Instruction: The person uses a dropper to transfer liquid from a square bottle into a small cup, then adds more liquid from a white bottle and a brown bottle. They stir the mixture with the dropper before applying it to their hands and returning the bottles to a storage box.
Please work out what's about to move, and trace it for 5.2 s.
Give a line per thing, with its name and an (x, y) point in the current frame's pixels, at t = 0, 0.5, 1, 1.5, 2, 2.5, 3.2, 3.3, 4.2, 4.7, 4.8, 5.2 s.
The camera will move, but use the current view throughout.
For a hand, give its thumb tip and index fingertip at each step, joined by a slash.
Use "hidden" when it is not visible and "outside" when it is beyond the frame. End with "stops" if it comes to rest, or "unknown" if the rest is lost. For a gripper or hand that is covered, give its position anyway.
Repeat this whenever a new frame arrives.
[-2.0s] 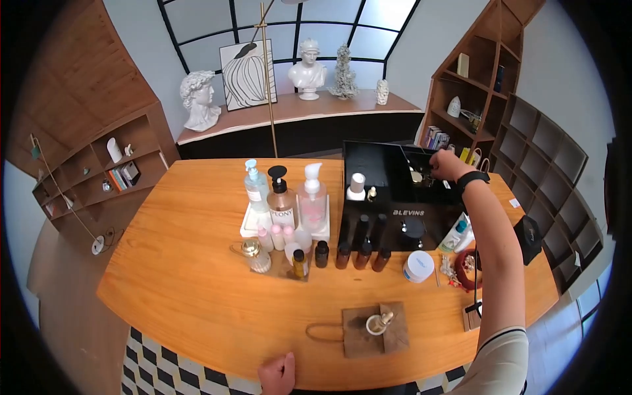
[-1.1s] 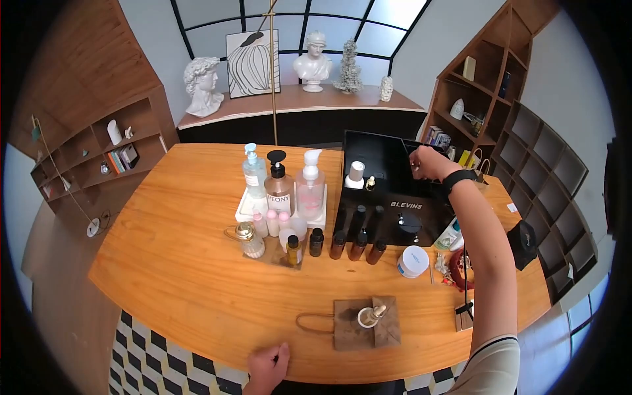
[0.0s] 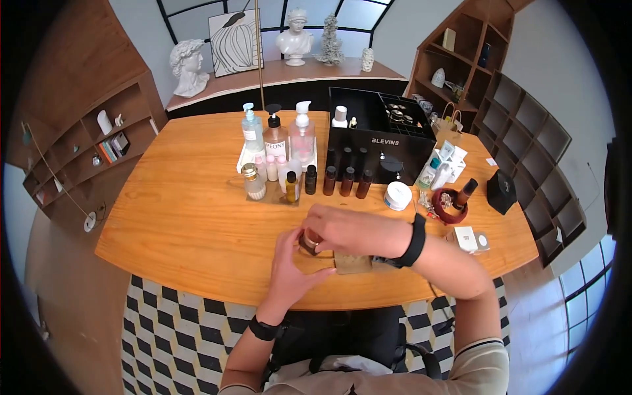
small dark square glass jar: (309, 243) (303, 261) (323, 254) (311, 239) (310, 241) (312, 239) (326, 228) (333, 225) (340, 227) stops
round gold jar lid with white inside: (313, 236) (308, 257) (328, 250) (315, 234) (314, 237) (318, 230) (421, 260) stops
glass dropper with gold collar and white bulb: (371, 231) (371, 231) (371, 231) (371, 231) (371, 231) (371, 231) (371, 231) (371, 231) (374, 228) (376, 227) (378, 219) (353, 209)
left hand: (330, 268)/(305, 231) (314, 270)/(301, 250) (324, 262)/(329, 244) (317, 251)/(319, 232) (315, 252)/(315, 233) (315, 250)/(316, 231) (327, 239)/(328, 219) (333, 236)/(334, 217) (341, 238)/(340, 218) stops
right hand: (321, 251)/(317, 237) (311, 272)/(310, 259) (334, 260)/(326, 245) (306, 245)/(315, 225) (308, 241)/(315, 227) (325, 240)/(320, 223) (416, 272)/(429, 250) (414, 272)/(428, 251) (373, 226)/(373, 219) (373, 227)/(375, 218) (376, 218)/(377, 208) (352, 207)/(353, 200)

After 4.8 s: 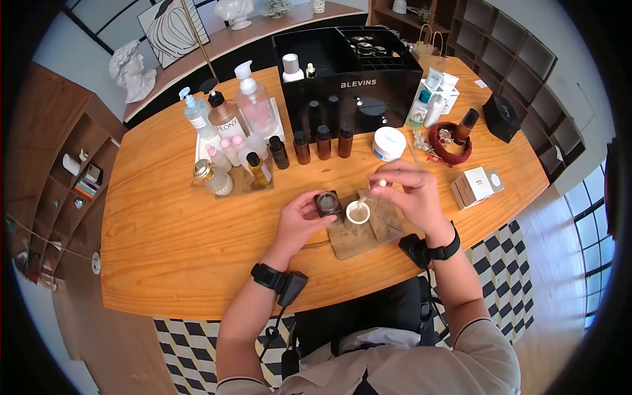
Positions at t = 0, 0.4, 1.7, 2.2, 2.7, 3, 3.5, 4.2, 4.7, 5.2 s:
glass dropper with gold collar and white bulb: (372, 192) (336, 185) (348, 188) (349, 185) (351, 184) (352, 187) (348, 191) (350, 189) stops
right hand: (369, 192)/(368, 178) (335, 182)/(335, 173) (346, 187)/(346, 179) (349, 180)/(352, 176) (351, 178)/(356, 178) (352, 180)/(357, 179) (346, 190)/(351, 183) (349, 187)/(352, 181) (352, 181)/(359, 179) (355, 180)/(361, 180)

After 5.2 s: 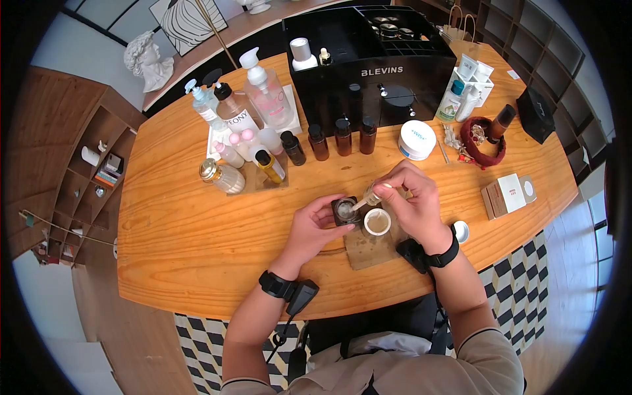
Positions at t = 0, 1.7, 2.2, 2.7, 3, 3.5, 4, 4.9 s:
glass dropper with gold collar and white bulb: (372, 197) (370, 199) (371, 195) (372, 196) (354, 197) (342, 195) (341, 197) (350, 192)
right hand: (374, 188)/(382, 188) (370, 195)/(375, 186) (372, 191)/(380, 187) (374, 189)/(382, 188) (355, 193)/(364, 188) (341, 193)/(349, 185) (339, 202)/(349, 189) (348, 189)/(358, 178)

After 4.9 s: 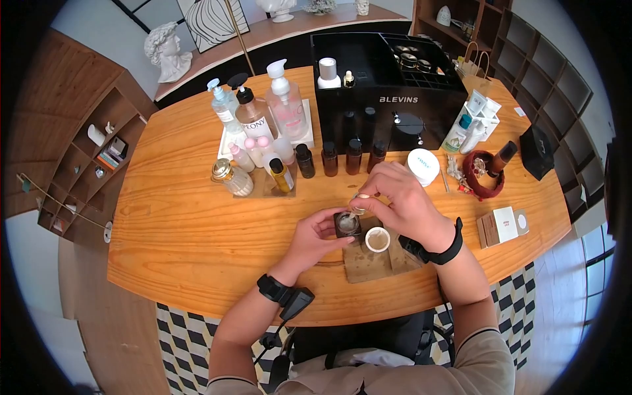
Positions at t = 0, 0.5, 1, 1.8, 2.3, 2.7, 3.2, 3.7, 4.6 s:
right hand: (357, 205)/(367, 196) (358, 204)/(368, 199) (354, 213)/(366, 207) (353, 218)/(362, 208) (355, 210)/(366, 202) (359, 205)/(367, 200) (352, 212)/(364, 205) (351, 216)/(363, 206) (349, 218)/(361, 206)

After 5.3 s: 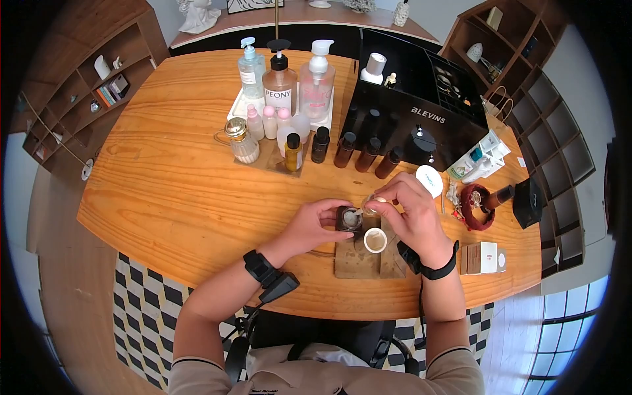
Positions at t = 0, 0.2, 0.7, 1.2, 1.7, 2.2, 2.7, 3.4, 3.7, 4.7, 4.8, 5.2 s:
glass dropper with gold collar and white bulb: (370, 208) (370, 208) (361, 211) (366, 214) (362, 217) (360, 212) (358, 215) (361, 215) (362, 214) (367, 210) (364, 216) (359, 212)
right hand: (369, 207)/(384, 200) (370, 206)/(384, 200) (357, 211)/(371, 205) (365, 210)/(372, 205) (364, 215)/(368, 209) (360, 213)/(370, 209) (358, 219)/(364, 210) (363, 213)/(372, 210) (364, 214)/(370, 208) (366, 209)/(374, 204) (366, 211)/(373, 207) (362, 213)/(368, 209)

